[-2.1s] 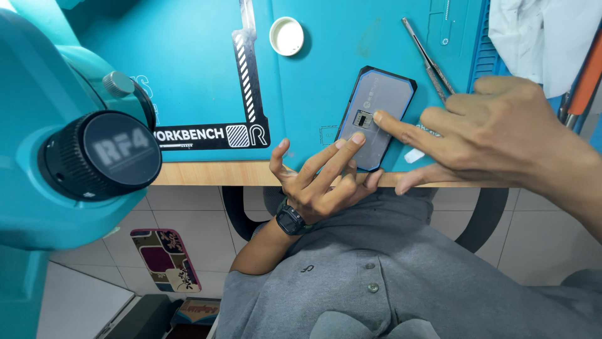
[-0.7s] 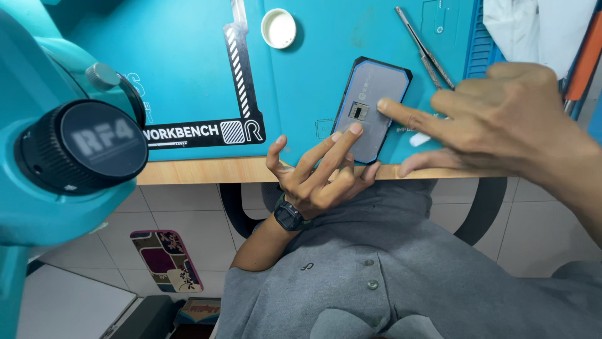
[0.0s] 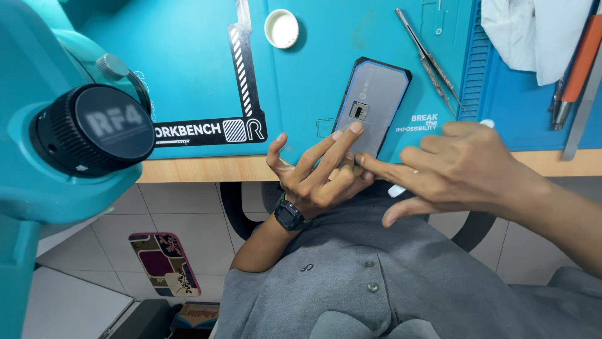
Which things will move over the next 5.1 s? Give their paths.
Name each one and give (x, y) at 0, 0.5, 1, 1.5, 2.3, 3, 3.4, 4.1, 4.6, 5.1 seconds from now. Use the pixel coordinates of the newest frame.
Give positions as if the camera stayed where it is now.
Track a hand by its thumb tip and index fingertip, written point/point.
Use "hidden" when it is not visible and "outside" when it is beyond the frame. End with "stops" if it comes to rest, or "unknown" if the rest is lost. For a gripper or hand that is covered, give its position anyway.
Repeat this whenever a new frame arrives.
white plastic spatula: (442, 157) (452, 154) (452, 138) (441, 162) (432, 170) (417, 141) (422, 138) (424, 136) (412, 165) (500, 123)
left hand: (372, 173)/(346, 178) (378, 164)/(346, 179) (378, 163)/(347, 178) (376, 165)/(348, 173) (370, 163)/(346, 182) (370, 169)/(354, 162) (361, 167)/(352, 164) (341, 155)/(353, 163) (369, 166)/(348, 176) (381, 167)/(348, 175)
right hand: (384, 231)/(364, 163) (389, 223)/(374, 152) (391, 212)/(379, 126) (375, 228)/(367, 149) (371, 240)/(360, 159) (357, 219)/(341, 129) (354, 216)/(343, 124) (354, 206)/(344, 119) (359, 232)/(331, 154) (424, 147)/(482, 103)

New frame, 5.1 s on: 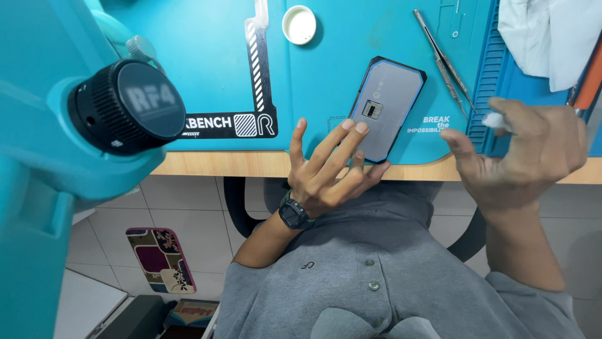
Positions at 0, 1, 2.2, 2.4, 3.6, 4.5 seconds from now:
white plastic spatula: (513, 126) (513, 127) (520, 120) (517, 120) (516, 103) (516, 103)
left hand: (392, 167)/(358, 173) (406, 175)/(384, 153) (424, 190)/(374, 182) (429, 191)/(381, 196) (380, 171)/(366, 186) (374, 171)/(360, 193)
right hand: (435, 148)/(495, 106) (467, 139)/(506, 102) (470, 120)/(512, 100) (467, 121)/(509, 102) (374, 173)/(383, 117) (372, 210)/(385, 157)

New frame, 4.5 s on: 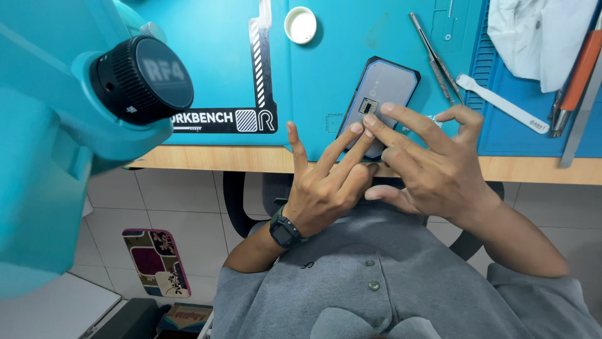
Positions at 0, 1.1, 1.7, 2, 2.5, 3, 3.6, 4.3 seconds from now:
left hand: (370, 167)/(357, 188) (378, 163)/(358, 184) (382, 162)/(379, 138) (376, 159)/(378, 139) (372, 162)/(369, 139) (372, 161)/(366, 138) (372, 170)/(370, 141) (374, 165)/(372, 143)
right hand: (367, 202)/(381, 153) (434, 102)/(456, 85) (412, 113)/(400, 119) (375, 171)/(410, 149) (364, 176)/(408, 154) (362, 171)/(401, 152) (382, 158)/(388, 148) (377, 163)/(386, 150)

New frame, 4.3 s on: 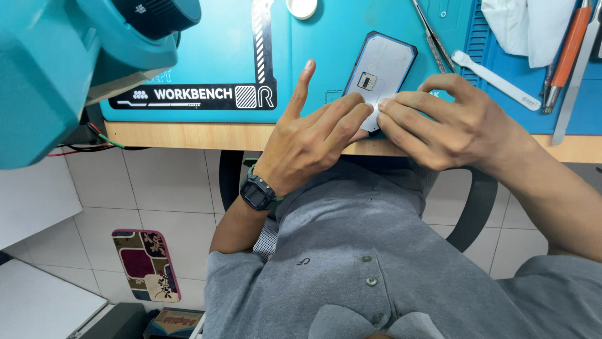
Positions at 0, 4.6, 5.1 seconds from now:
left hand: (372, 134)/(371, 110) (358, 156)/(354, 156) (362, 157)/(350, 160)

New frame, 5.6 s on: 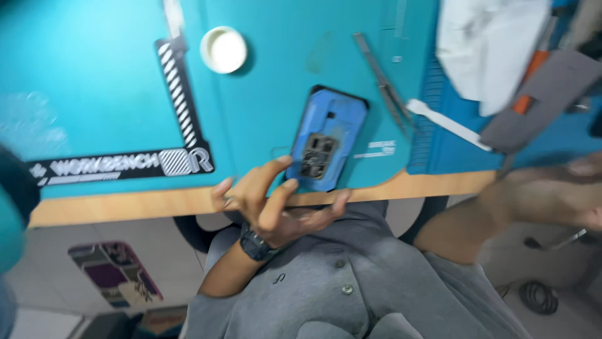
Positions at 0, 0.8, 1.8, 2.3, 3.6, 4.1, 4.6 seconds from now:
grey metal stencil: (540, 102) (574, 104) (535, 175) (538, 170) hidden hidden hidden
blue holder with circuit board: (327, 138) (327, 138) (327, 138) (327, 138) (314, 148) (296, 144) (167, 109)
left hand: (351, 201)/(291, 188) (358, 190)/(296, 174) (352, 194)/(296, 174) (353, 195)/(297, 175) (334, 183)/(277, 192) (324, 174)/(254, 172) (204, 144)/(135, 143)
right hand: outside/(576, 191) (587, 130)/outside (538, 209)/(538, 213) (538, 200)/(534, 209) unknown

